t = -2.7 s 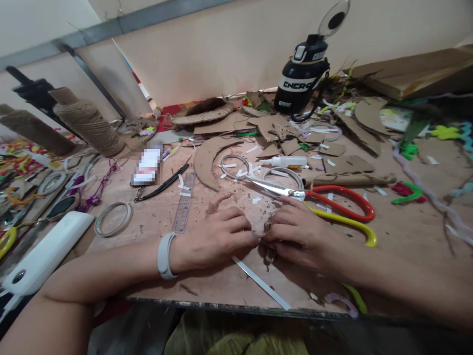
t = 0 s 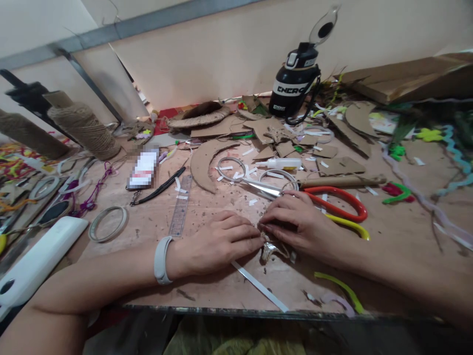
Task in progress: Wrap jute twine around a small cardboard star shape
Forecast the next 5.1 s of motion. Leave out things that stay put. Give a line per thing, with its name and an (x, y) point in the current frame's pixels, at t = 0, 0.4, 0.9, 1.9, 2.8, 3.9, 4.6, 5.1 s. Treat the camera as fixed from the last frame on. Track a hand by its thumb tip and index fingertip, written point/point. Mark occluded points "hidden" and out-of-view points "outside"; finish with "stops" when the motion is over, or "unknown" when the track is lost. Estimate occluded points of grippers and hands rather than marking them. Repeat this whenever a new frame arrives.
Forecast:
small cardboard star with jute twine: (270, 246) (271, 245) (271, 245) (267, 241) (258, 242) (255, 242) stops
right hand: (265, 222)/(262, 226) (265, 222)/(262, 227) (265, 222)/(262, 225) (270, 226)/(264, 225) (266, 227)/(263, 230) (287, 237)/(258, 233) (265, 227)/(257, 227) (265, 228)/(261, 234)

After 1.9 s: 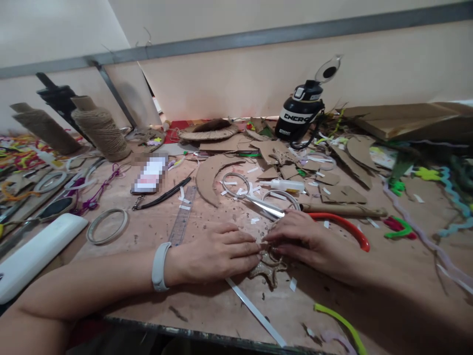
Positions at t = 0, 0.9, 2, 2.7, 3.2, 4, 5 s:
small cardboard star with jute twine: (267, 263) (258, 263) (255, 263) (256, 264) (255, 266) (253, 266) (250, 253)
left hand: (247, 266)/(260, 259) (251, 265)/(260, 257) (250, 265)/(258, 257) (250, 264)/(258, 259) (249, 264)/(256, 263) (248, 262)/(257, 256) (238, 249)/(249, 234)
right hand: (271, 247)/(264, 246) (267, 248)/(263, 251) (287, 261)/(258, 253) (266, 248)/(257, 247) (265, 249)/(261, 255) (266, 268)/(251, 245) (263, 257)/(248, 240)

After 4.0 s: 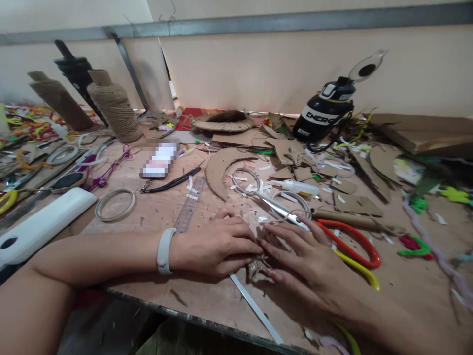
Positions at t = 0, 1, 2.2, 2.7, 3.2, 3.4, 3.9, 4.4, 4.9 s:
small cardboard star with jute twine: (258, 263) (257, 250) (265, 259) (267, 260) (267, 253) (267, 254) (269, 256) stops
left hand: (254, 259)/(263, 254) (246, 244)/(258, 232) (250, 261)/(256, 255) (251, 261)/(262, 256) (255, 261)/(263, 256) (255, 261)/(262, 256) (254, 262)/(262, 257) (250, 262)/(256, 262) (252, 263)/(256, 261)
right hand: (272, 267)/(258, 242) (269, 256)/(256, 237) (291, 256)/(279, 251) (294, 262)/(265, 239) (288, 272)/(272, 251) (287, 256)/(280, 252) (295, 280)/(273, 278) (288, 286)/(267, 282) (281, 280)/(267, 284)

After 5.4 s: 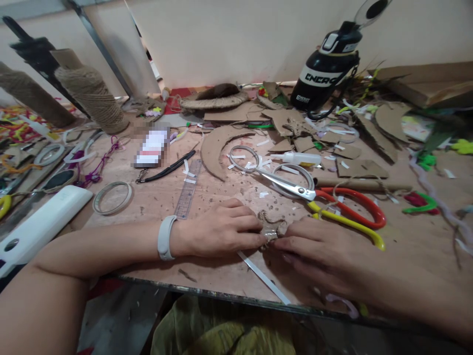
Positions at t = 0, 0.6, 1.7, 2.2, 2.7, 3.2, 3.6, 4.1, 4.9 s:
left hand: (258, 241)/(264, 240) (257, 242)/(264, 239) (253, 243)/(263, 246) (255, 241)/(263, 246) (255, 241)/(264, 246) (255, 240)/(264, 246) stops
right hand: (286, 250)/(271, 250) (278, 252)/(270, 254) (280, 248)/(271, 250) (282, 251)/(278, 257) (284, 249)/(275, 252) (281, 248)/(274, 252) (282, 241)/(272, 245) (275, 237)/(270, 241) (278, 231)/(273, 237)

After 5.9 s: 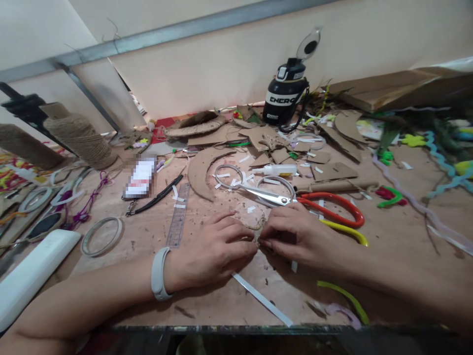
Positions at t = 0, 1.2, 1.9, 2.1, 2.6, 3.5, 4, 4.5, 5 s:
left hand: (252, 254)/(260, 249) (248, 244)/(256, 239) (248, 240)/(253, 238) (250, 242)/(251, 240) (258, 241)/(250, 241) (259, 243)/(250, 239) stops
right hand: (262, 237)/(263, 242) (264, 231)/(261, 237) (264, 231)/(260, 237) (266, 231)/(262, 237) (269, 235)/(261, 238) (268, 245)/(261, 239) stops

